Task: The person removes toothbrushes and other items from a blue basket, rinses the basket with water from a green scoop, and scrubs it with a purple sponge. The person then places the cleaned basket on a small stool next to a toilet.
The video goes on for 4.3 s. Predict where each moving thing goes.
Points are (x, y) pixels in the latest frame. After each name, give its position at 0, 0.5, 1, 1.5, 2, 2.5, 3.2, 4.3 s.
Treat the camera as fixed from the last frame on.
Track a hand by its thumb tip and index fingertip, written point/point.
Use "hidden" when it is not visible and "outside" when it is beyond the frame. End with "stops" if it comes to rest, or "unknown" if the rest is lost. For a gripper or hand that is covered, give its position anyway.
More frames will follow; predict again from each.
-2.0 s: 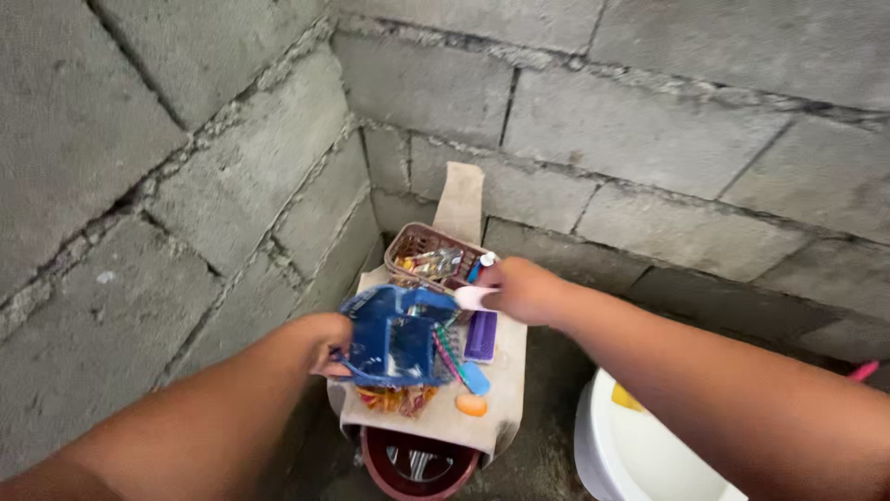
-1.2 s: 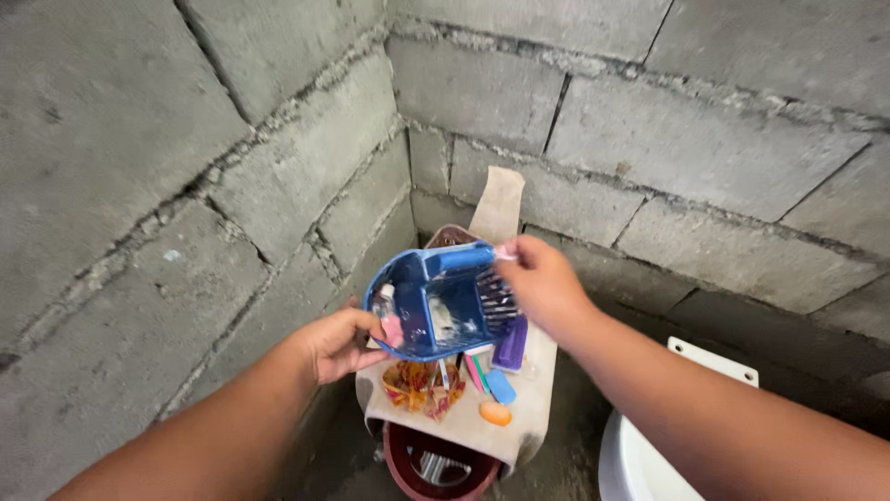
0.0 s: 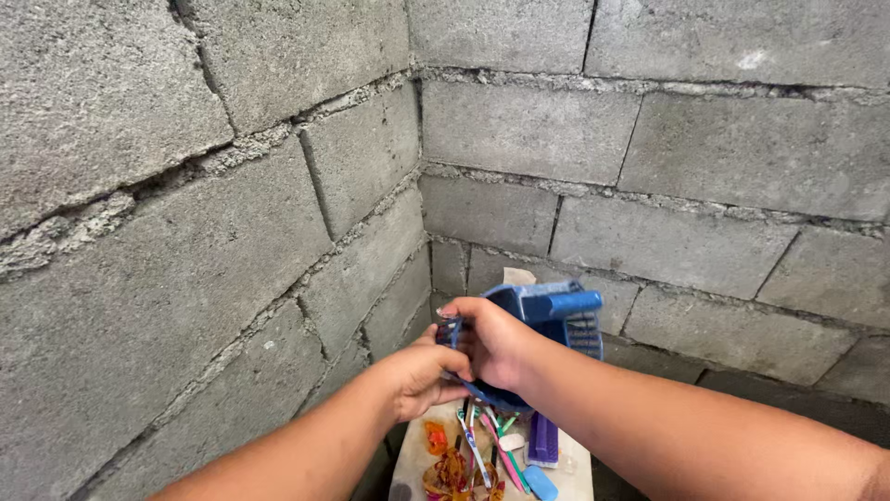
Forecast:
blue plastic caddy basket: (535, 341) (549, 348) (461, 336) (429, 301) (417, 296) (444, 316) (474, 329) (478, 376)
small red toothpaste tube: hidden hidden (471, 346) (520, 349) hidden hidden hidden hidden
small pale orange soap sliver: hidden hidden hidden (467, 292) (459, 294) (479, 323) (510, 369) hidden
left hand: (468, 374)/(467, 330) (469, 380)/(479, 358) (409, 368)/(417, 362) (380, 337)/(399, 344) (358, 317)/(382, 335) (378, 310)/(390, 322) (409, 304)/(412, 313) (422, 364)/(418, 356)
right hand: (447, 312)/(438, 326) (439, 345)/(432, 356) (479, 333)/(472, 343) (544, 338)/(535, 332) (513, 272)/(503, 264) (496, 335)/(485, 338) (502, 347)/(481, 348) (515, 387)/(505, 391)

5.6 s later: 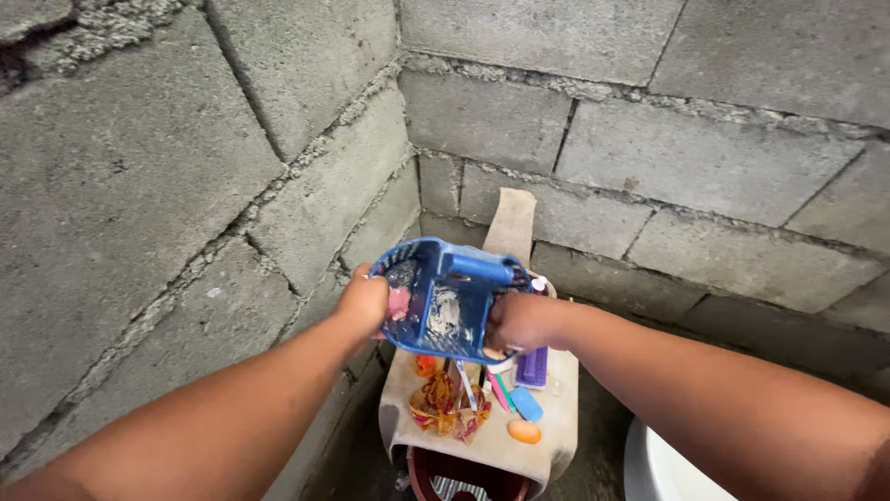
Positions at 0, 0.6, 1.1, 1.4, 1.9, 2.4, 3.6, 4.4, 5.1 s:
blue plastic caddy basket: (448, 301) (450, 302) (440, 310) (432, 301) (440, 275) (503, 261) (605, 282) (595, 284) (613, 278)
small pale orange soap sliver: (494, 354) (513, 338) (496, 343) (503, 322) (506, 407) stops
left hand: (393, 290)/(396, 279) (391, 312)/(404, 313) (390, 322)/(394, 311) (385, 314)/(365, 294) (388, 311)/(398, 297) (431, 298)/(436, 294) (507, 243)/(508, 262) (504, 240)/(503, 252) (507, 254)/(519, 280)
right hand: (498, 348)/(501, 347) (517, 367)/(504, 348) (510, 355)/(489, 341) (502, 335)/(493, 324) (529, 279)/(509, 271) (477, 343)/(450, 316) (533, 344)/(545, 315) (504, 339)/(530, 305) (535, 357)/(555, 323)

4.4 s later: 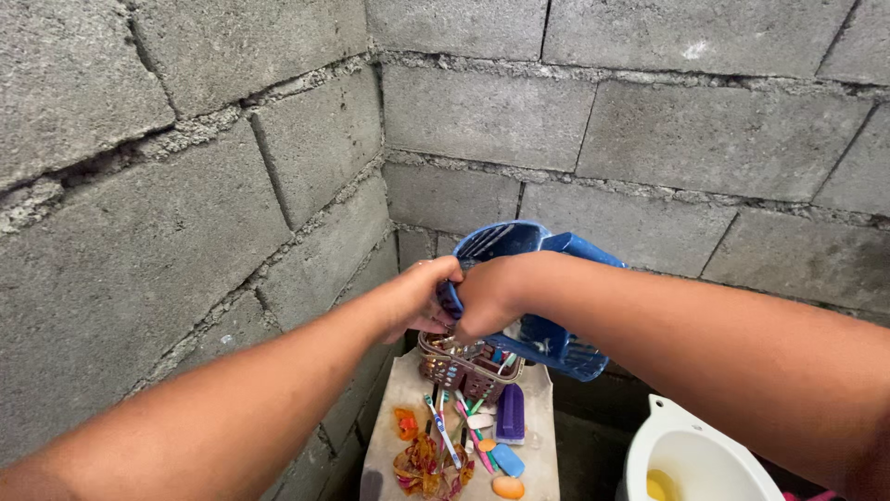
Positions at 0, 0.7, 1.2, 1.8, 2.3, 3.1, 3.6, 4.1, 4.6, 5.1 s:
blue plastic caddy basket: (528, 299) (543, 295) (547, 316) (552, 318) (661, 375) outside outside outside outside outside
left hand: (461, 271)/(464, 283) (466, 283)/(478, 305) (473, 290)/(470, 285) (481, 292)/(479, 294) (583, 303)/(590, 343) outside outside outside outside outside
right hand: (466, 341)/(486, 321) (490, 354)/(506, 333) (478, 357)/(490, 336) (488, 361)/(509, 342) (617, 325)/(595, 322) outside outside outside outside outside

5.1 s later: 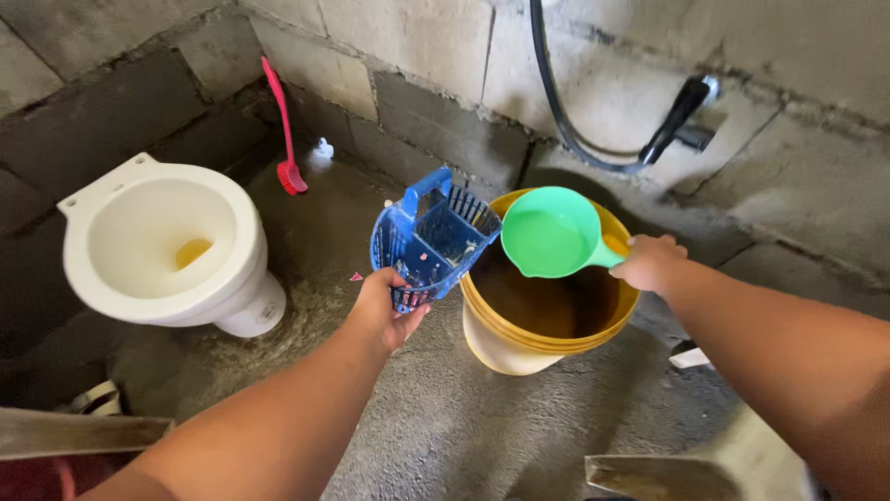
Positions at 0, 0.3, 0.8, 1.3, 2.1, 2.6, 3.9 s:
blue plastic caddy basket: (431, 244) (416, 259) (381, 279) (354, 302) (355, 325) (354, 327) (356, 356)
green water scoop: (552, 234) (497, 296) (504, 304) (494, 327) (392, 337) (388, 351) (446, 344)
left hand: (400, 280)/(408, 282) (389, 295)/(399, 291) (346, 316)/(365, 313) (342, 341)/(348, 338) (333, 315)/(338, 332) (345, 352)/(353, 357) (363, 378)/(371, 365)
right hand: (613, 273)/(635, 242) (581, 283)/(618, 277) (558, 289)/(577, 294) (543, 287)/(546, 296) (428, 309)/(435, 316) (417, 350)/(428, 357) (451, 341)/(455, 349)

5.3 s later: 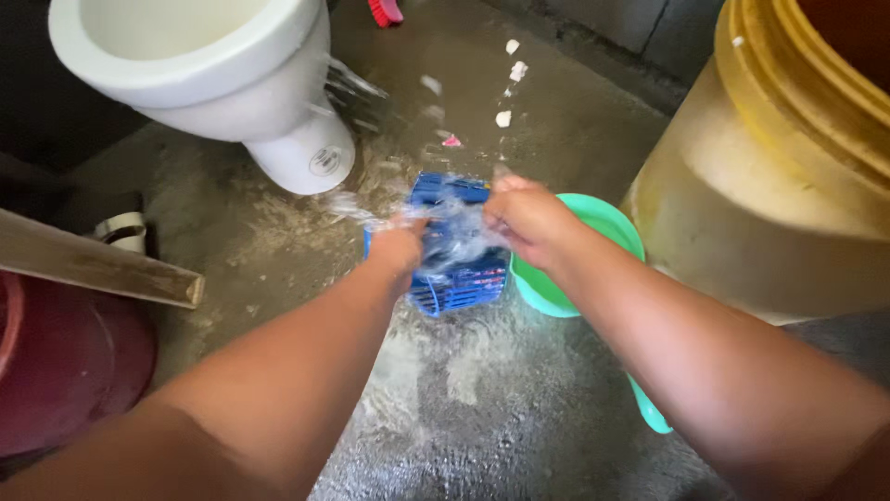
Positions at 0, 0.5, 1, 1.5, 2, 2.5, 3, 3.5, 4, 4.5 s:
blue plastic caddy basket: (448, 250) (402, 248) (406, 259) (416, 232) (429, 254) (400, 252) (457, 248) (496, 259) stops
green water scoop: (584, 253) (569, 267) (551, 154) (501, 54) (529, 83) (552, 152) (546, 154) (538, 137) (539, 121) (538, 123)
left hand: (423, 216)/(427, 228) (348, 242)/(371, 242) (330, 240)/(357, 242) (351, 231)/(377, 239) (351, 240)/(378, 249) (341, 268)/(372, 273) (429, 244)/(376, 264) (470, 252)/(423, 202) (505, 257)/(466, 198) (519, 273)/(500, 229)
right hand: (495, 201)/(500, 206) (590, 291)/(587, 300) (592, 211)/(586, 237) (553, 113)/(546, 140) (563, 153)/(549, 174) (584, 210)/(569, 222) (580, 210)/(567, 238) (589, 181)/(587, 209) (587, 167)/(587, 193) (598, 166)/(603, 189)

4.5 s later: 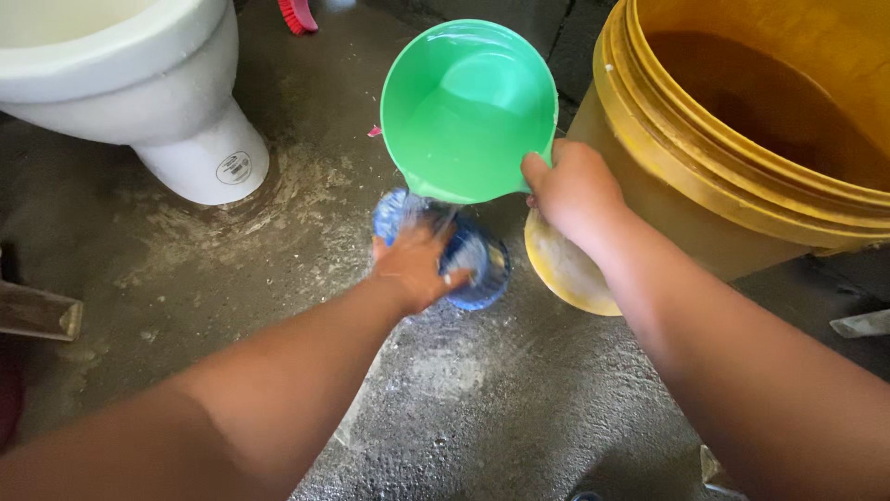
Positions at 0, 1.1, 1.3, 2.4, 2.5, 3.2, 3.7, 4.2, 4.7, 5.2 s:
blue plastic caddy basket: (442, 250) (391, 193) (384, 193) (390, 193) (369, 160) (398, 171) (418, 180) (407, 173) (397, 169) (400, 28)
green water scoop: (469, 111) (476, 87) (479, 86) outside outside outside outside outside outside (859, 61)
left hand: (465, 265)/(447, 225) (383, 222)/(363, 174) (397, 254)/(385, 194) (366, 175)/(345, 166) (358, 160)/(339, 153) (376, 123)/(373, 127) (418, 97)/(408, 111) (385, 98)/(371, 117) (381, 121)/(372, 130) (380, 51)/(369, 23)
right hand: (530, 157)/(537, 179) (506, 147)/(520, 152) (504, 158)/(526, 153) (716, 48)/(701, 49) (757, 71)/(737, 76) (848, 107)/(837, 123) outside/(718, 4) (630, 2)/outside (620, 23)/outside (799, 145)/(787, 163)

